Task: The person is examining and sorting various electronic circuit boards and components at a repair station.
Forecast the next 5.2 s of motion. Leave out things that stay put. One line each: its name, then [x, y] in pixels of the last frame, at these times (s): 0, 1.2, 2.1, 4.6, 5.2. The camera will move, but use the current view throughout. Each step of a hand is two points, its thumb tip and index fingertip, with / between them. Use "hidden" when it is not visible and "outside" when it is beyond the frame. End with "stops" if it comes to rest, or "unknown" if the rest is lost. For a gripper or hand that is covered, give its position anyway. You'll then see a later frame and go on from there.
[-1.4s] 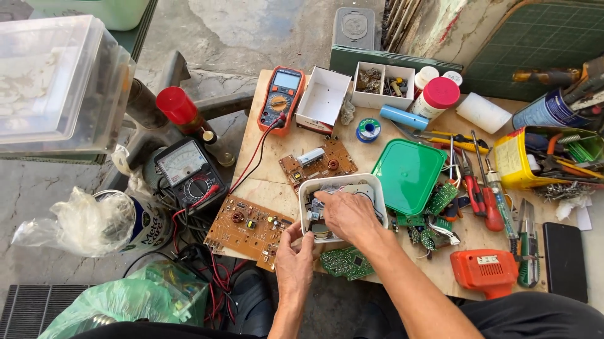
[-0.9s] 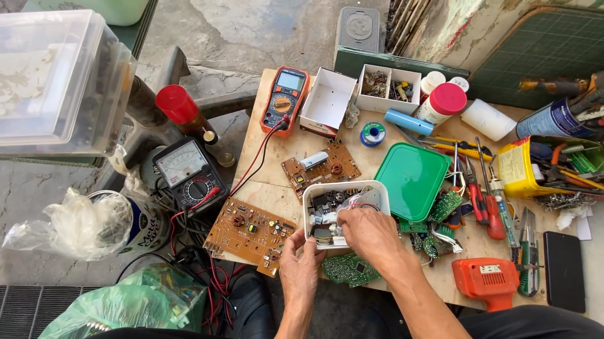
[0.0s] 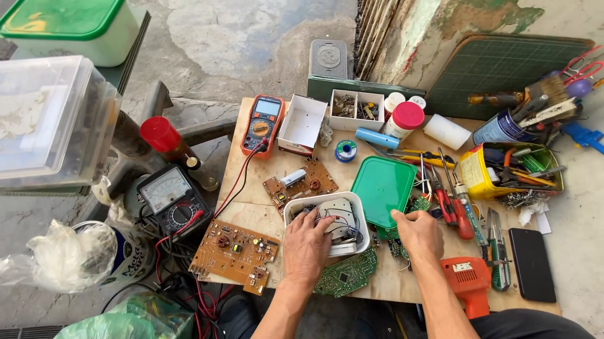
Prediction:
white plastic parts tub: [327, 224] [328, 229] [327, 229] [55, 3] [55, 3]
green plastic lid: [383, 191] [328, 221] [327, 222] outside outside
left hand: [329, 237]/[332, 216] [293, 228]/[288, 226] [292, 219]/[287, 220] unknown
right hand: [395, 212]/[404, 224] [369, 221]/[367, 217] [366, 227]/[366, 234] [340, 198]/[345, 189] [393, 165]/[399, 144]

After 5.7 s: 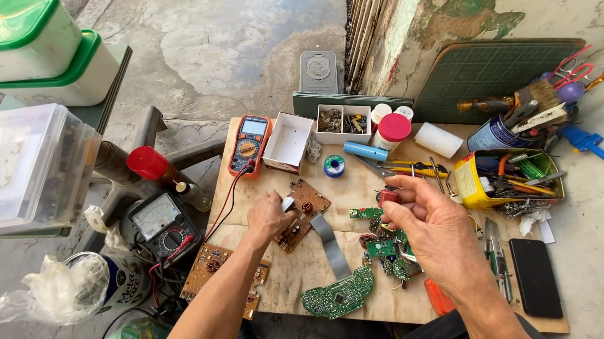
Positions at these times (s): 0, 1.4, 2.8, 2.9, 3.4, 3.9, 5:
brown circuit board with heatsink and green underside: [298, 213] [294, 290] [296, 294] [294, 295] [286, 295] stops
curved display circuit board with ribbon cable: [339, 297] hidden [318, 221] [318, 221] [302, 218] stops
small red capacitor: [388, 197] [322, 240] [283, 271] [281, 272] [282, 274] [282, 280] [283, 280]
left hand: [294, 212]/[277, 206] [222, 301]/[246, 281] [264, 291]/[268, 274] [265, 293]/[267, 275] [272, 296]/[274, 276] stops
right hand: [386, 206]/[383, 186] [325, 247]/[328, 238] [282, 277]/[281, 266] [280, 279]/[278, 267] [281, 279]/[282, 272] [284, 292]/[280, 266] [285, 292]/[281, 270]

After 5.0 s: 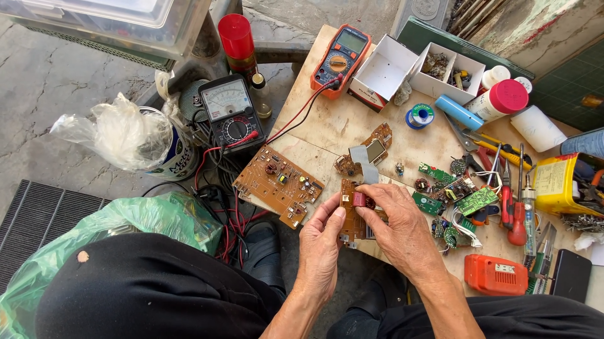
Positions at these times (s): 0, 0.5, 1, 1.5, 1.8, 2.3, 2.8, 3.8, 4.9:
brown circuit board with heatsink and green underside: [355, 217] [355, 218] [356, 217] [357, 217] [356, 217] [356, 217] [367, 214] [390, 213] [371, 200]
small red capacitor: [360, 200] [359, 200] [360, 200] [360, 201] [359, 201] [360, 201] [374, 193] hidden [385, 186]
left hand: [342, 210]/[345, 193] [343, 212]/[345, 194] [344, 212]/[346, 194] [343, 212]/[346, 194] [344, 212]/[346, 194] [345, 211]/[346, 194] [367, 211]/[347, 186] [432, 242]/[397, 186] [361, 216]/[352, 175]
right hand: [359, 210]/[358, 190] [361, 211]/[358, 191] [361, 211]/[359, 192] [359, 211]/[358, 192] [359, 210]/[358, 191] [359, 211]/[359, 192] [371, 204]/[372, 186] [427, 210]/[424, 199] [379, 193]/[385, 181]

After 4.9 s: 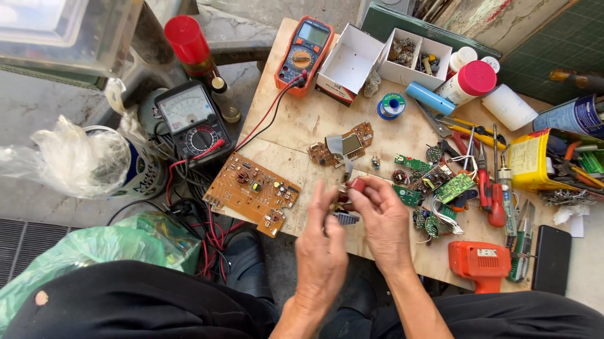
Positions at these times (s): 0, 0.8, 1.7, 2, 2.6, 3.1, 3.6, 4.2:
brown circuit board with heatsink and green underside: [343, 203] [300, 198] [297, 198] [301, 199] [304, 199] [305, 200] [308, 201] [311, 206]
small red capacitor: [358, 186] [309, 184] [306, 188] [309, 189] [312, 190] stops
left hand: [333, 222]/[321, 180] [291, 193]/[288, 185] [296, 201]/[292, 182] [299, 202]/[293, 181] [303, 203]/[296, 181] [304, 203]/[297, 181] stops
right hand: [352, 194]/[358, 181] [305, 192]/[306, 178] [304, 196]/[307, 180] [308, 198]/[311, 181] [311, 200]/[314, 182] [312, 200]/[315, 181] [314, 202]/[316, 183] [315, 200]/[313, 186]

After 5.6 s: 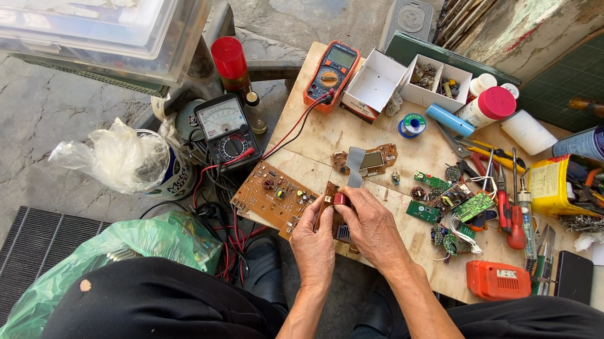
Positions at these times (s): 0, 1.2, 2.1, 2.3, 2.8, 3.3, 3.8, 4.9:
brown circuit board with heatsink and green underside: [335, 214] [332, 212] [332, 211] [331, 212] [331, 211] [331, 212] [333, 213] [360, 210]
small red capacitor: [340, 199] [339, 201] [340, 201] [339, 202] [339, 201] [340, 202] [342, 203] [373, 198]
left hand: [328, 208]/[327, 195] [331, 208]/[329, 200] [332, 209]/[328, 199] [330, 210]/[328, 200] [329, 211]/[328, 199] [329, 215]/[330, 198] [332, 216]/[333, 199] [366, 224]/[354, 192]
right hand: [338, 207]/[340, 191] [339, 210]/[340, 195] [339, 210]/[340, 196] [339, 210]/[340, 198] [338, 211]/[341, 194] [339, 211]/[341, 196] [341, 213]/[344, 195] [372, 207]/[370, 189]

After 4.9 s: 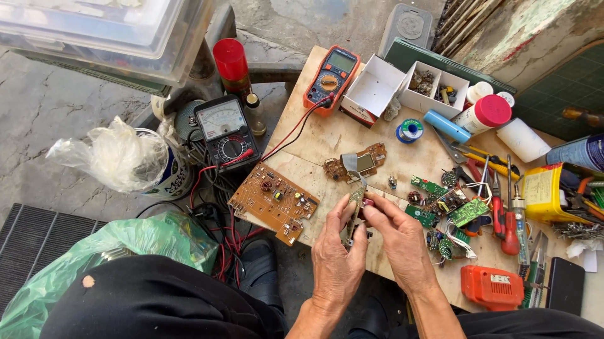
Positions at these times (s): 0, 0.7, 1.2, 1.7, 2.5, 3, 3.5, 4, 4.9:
brown circuit board with heatsink and green underside: [355, 215] [370, 224] [375, 227] [380, 222] [338, 196] stops
curved display circuit board with ribbon cable: [356, 164] [358, 162] [358, 163] [368, 163] [392, 151] stops
left hand: [361, 229]/[349, 196] [404, 256]/[379, 207] [362, 248]/[373, 257] [367, 233]/[369, 235] [340, 220]/[337, 209] [344, 220]/[340, 210] [346, 221]/[343, 213] [346, 223]/[343, 216] [344, 223]/[341, 218]
right hand: [367, 211]/[366, 194] [406, 209]/[401, 204] [405, 211]/[411, 204] [413, 228]/[416, 221] [354, 230]/[358, 229] [356, 231]/[358, 226] stops

